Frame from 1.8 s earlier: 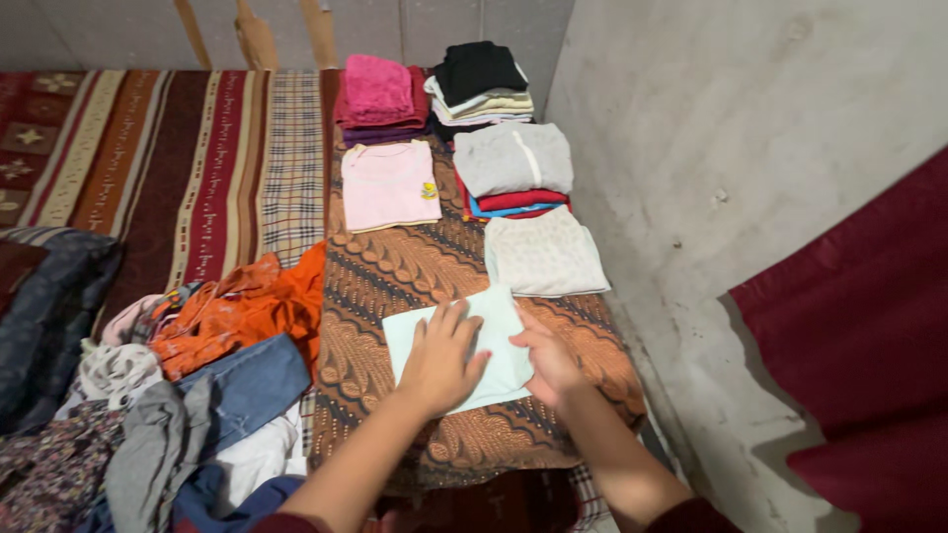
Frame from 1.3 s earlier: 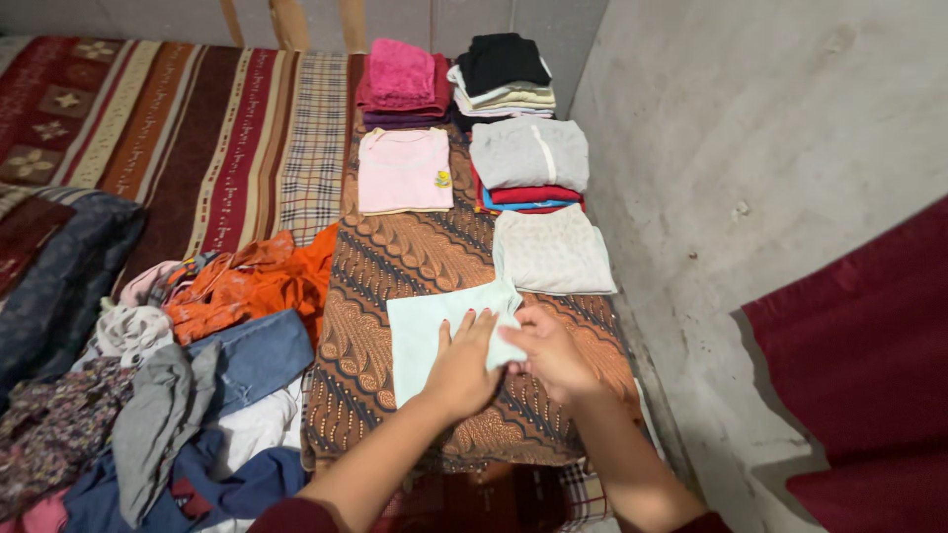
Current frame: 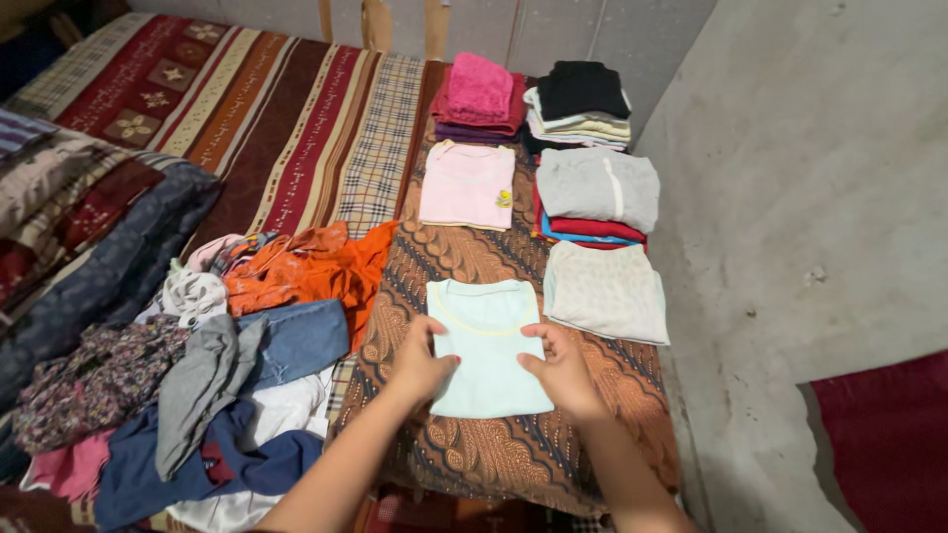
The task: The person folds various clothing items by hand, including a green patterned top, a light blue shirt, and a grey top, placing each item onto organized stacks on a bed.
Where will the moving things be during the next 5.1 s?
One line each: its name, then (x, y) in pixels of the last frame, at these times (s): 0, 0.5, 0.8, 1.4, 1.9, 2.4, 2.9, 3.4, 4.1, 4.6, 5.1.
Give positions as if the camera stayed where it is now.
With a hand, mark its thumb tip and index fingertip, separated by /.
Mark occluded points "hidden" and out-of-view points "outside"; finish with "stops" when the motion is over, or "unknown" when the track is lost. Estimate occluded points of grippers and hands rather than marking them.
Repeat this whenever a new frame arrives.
pale mint-blue shirt: (487, 348) (491, 333) (480, 262) (481, 171) (478, 182) stops
grey T-shirt with cartoon print: (207, 382) (207, 382) (207, 382) (207, 382) (207, 382) (207, 382) (207, 382) (215, 390) (273, 379) (252, 378) (276, 326)
left hand: (456, 358)/(438, 332) (448, 334)/(446, 289) (441, 268)/(439, 226) (445, 175)/(443, 136) (440, 198)/(428, 189) (413, 244)/(406, 236) (267, 320)/(267, 320) (233, 360)/(234, 337) (244, 381)/(251, 380) (259, 367)/(264, 363) (242, 343)/(248, 323)
right hand: (518, 356)/(521, 330) (526, 339)/(525, 294) (512, 271)/(515, 233) (511, 188)/(520, 154) (514, 208)/(510, 178) (455, 222)/(465, 198) (264, 311)/(266, 297) (231, 359)/(230, 349) (261, 351)/(264, 343) (237, 356)/(238, 323) (246, 280)/(247, 277)

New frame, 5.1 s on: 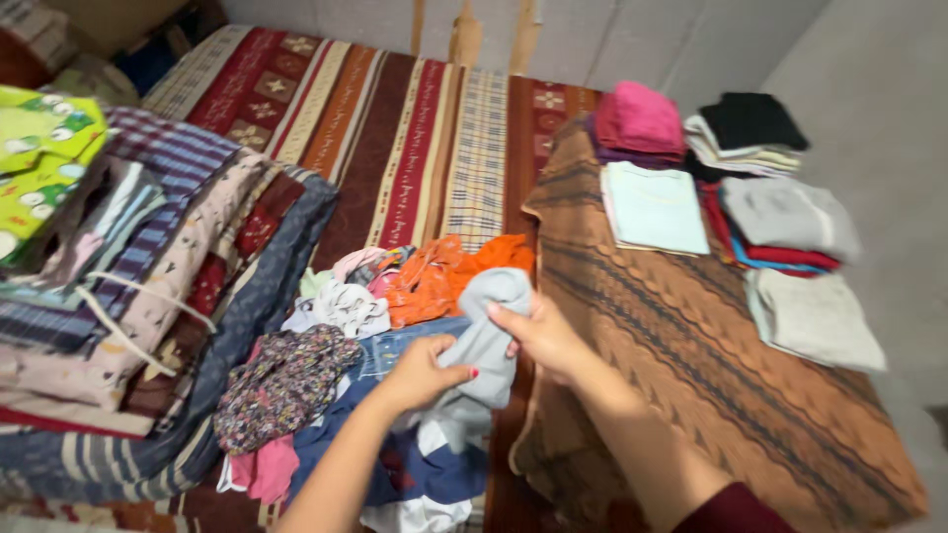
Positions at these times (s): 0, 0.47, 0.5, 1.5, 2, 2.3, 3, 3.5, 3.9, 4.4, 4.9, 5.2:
grey T-shirt with cartoon print: (481, 352) (627, 344) (636, 337) (701, 312) (728, 318) (732, 347) (769, 275) (677, 343) (673, 352) (707, 354) (751, 357) (771, 351)
left hand: (479, 373)/(477, 352) (544, 341)/(539, 327) (551, 332)/(544, 315) (814, 372)/(809, 352) (900, 378)/(888, 355) (727, 334)/(742, 327) (687, 265)/(717, 249) (607, 317)/(581, 310) (600, 324)/(571, 322) (613, 308)/(585, 273) (637, 293)/(644, 272) (639, 278)/(650, 261)
right hand: (491, 311)/(483, 306) (803, 289)/(797, 278) (825, 290)/(819, 275) (927, 347)/(915, 323) outside outside/(915, 323) (934, 308)/(914, 286) (841, 321)/(827, 331) (790, 294)/(801, 296) (927, 319)/(911, 290) outside outside

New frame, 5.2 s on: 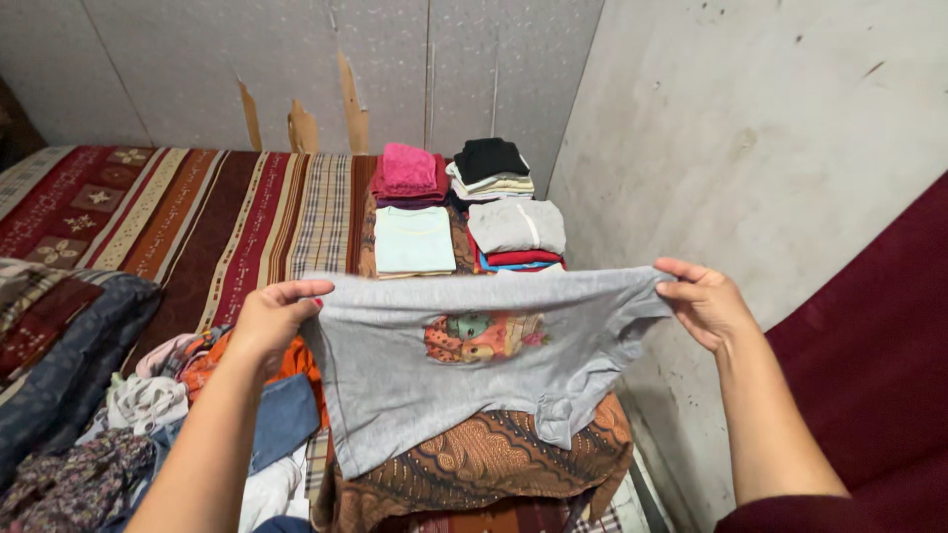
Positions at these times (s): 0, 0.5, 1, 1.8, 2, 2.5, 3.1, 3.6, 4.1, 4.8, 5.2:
grey T-shirt with cartoon print: (481, 348) (476, 337) (473, 330) (462, 347) (461, 352) (456, 363) (451, 374) (453, 377) (453, 374) (477, 383) (478, 399)
left hand: (318, 307)/(328, 290) (297, 271)/(308, 263) (311, 265)/(320, 258) (312, 403)/(333, 395) (329, 402)/(323, 386) (317, 385)/(307, 389) (301, 414)/(290, 391) (502, 382)/(490, 359) (526, 408)/(535, 396) (431, 321)/(428, 304) (405, 374)/(402, 358)
right hand: (665, 286)/(658, 266) (669, 277)/(655, 266) (641, 258)/(635, 253) (627, 403)/(609, 403) (617, 389)/(602, 376) (590, 380)/(599, 382) (579, 380)/(596, 381) (545, 356)/(546, 345) (601, 394)/(587, 389) (551, 293)/(559, 280) (596, 351)/(576, 341)

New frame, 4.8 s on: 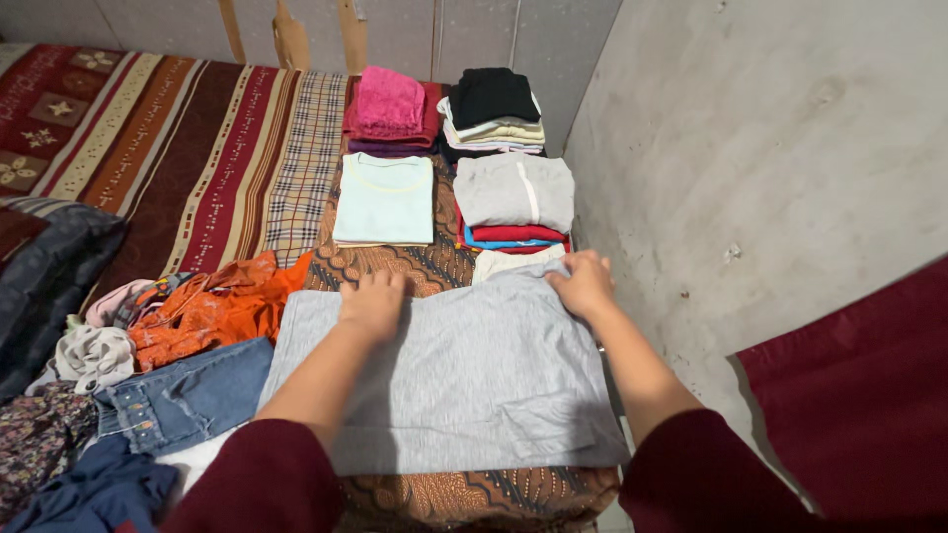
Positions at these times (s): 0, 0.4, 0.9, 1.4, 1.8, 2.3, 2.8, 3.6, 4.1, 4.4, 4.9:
grey T-shirt with cartoon print: (452, 378) (447, 404) (432, 396) (425, 400) (422, 407) (433, 396) (436, 389) (441, 386) (449, 382) (440, 379) (388, 393)
left hand: (401, 305)/(402, 282) (361, 372)/(359, 353) (271, 357)/(279, 340) (536, 425)/(522, 362) (509, 368)/(500, 349) (413, 348)/(397, 316) (295, 344)/(289, 350) (299, 417)/(280, 415) (322, 360)/(314, 383) (311, 357)/(306, 359) (273, 346)/(286, 326)
right hand: (548, 277)/(560, 262) (593, 355)/(571, 341) (582, 359)/(584, 353) (568, 375)/(568, 362) (559, 351)/(568, 324) (591, 326)/(600, 332) (495, 354)/(500, 349) (298, 427)/(307, 422) (303, 391)/(314, 357) (295, 390)/(318, 352) (288, 347)/(295, 318)

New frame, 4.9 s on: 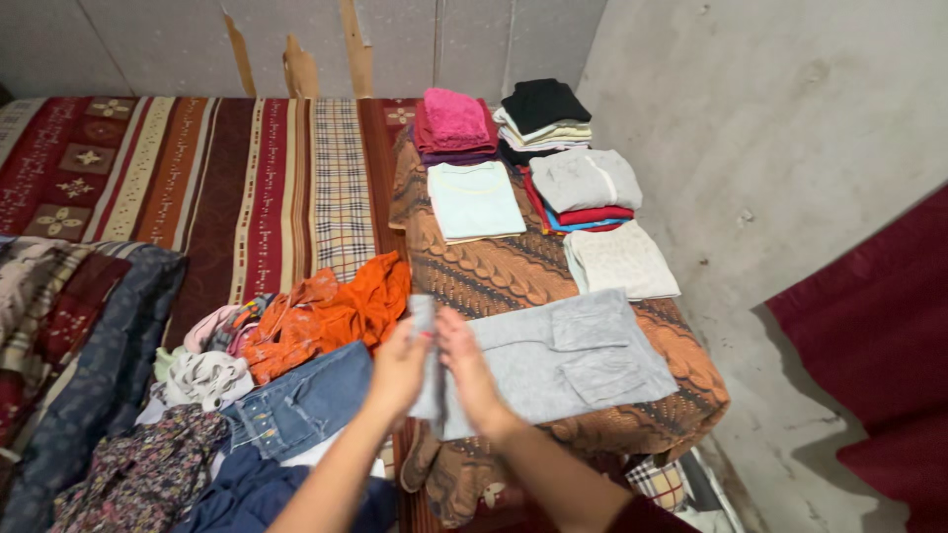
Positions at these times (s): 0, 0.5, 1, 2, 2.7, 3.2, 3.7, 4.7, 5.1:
grey T-shirt with cartoon print: (536, 363) (577, 369) (575, 362) (561, 318) (531, 345) (540, 345) (534, 345) (547, 349) (549, 342)
left hand: (426, 338)/(430, 320) (569, 319)/(566, 314) (614, 368)/(588, 323) (560, 288)/(569, 292) (481, 334)/(468, 348) (489, 343)/(480, 344) (520, 335)/(492, 304) (504, 363)/(470, 346) (508, 346)/(507, 348)
right hand: (457, 332)/(442, 310) (617, 338)/(584, 333) (598, 357)/(585, 327) (636, 290)/(639, 277) (578, 325)/(593, 340) (586, 325)/(595, 310) (539, 338)/(544, 297) (577, 347)/(596, 326) (579, 334)/(581, 303)

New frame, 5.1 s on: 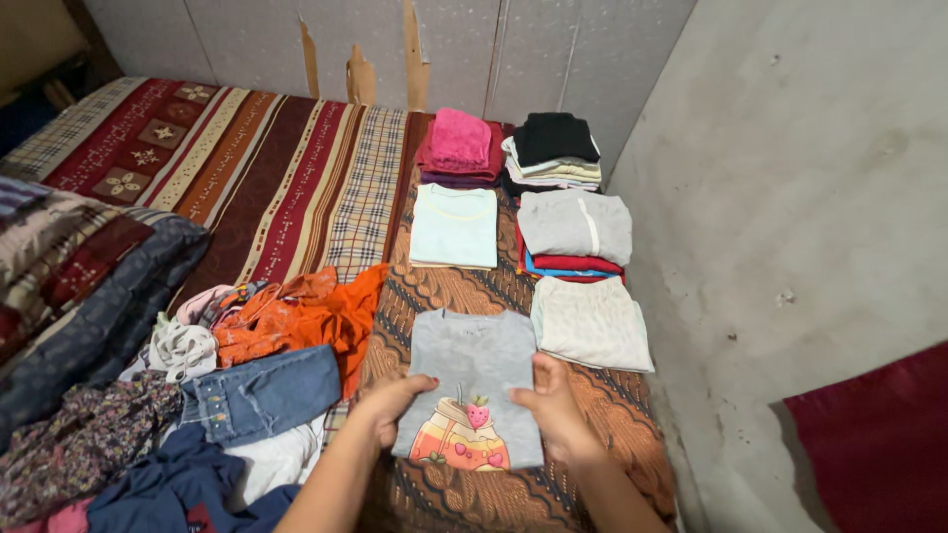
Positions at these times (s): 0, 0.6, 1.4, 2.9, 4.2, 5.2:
grey T-shirt with cartoon print: (471, 389) (487, 281) (461, 225) stops
left hand: (434, 384)/(438, 385) (444, 270)/(454, 247) (423, 247)/(417, 247) (258, 388)/(265, 386) (10, 511)/(17, 500) (83, 378)/(99, 375)
right hand: (511, 389)/(526, 356) (529, 279)/(524, 247) (497, 244)/(497, 218) (290, 382)/(295, 371) (171, 446)/(179, 441) (217, 332)/(221, 330)

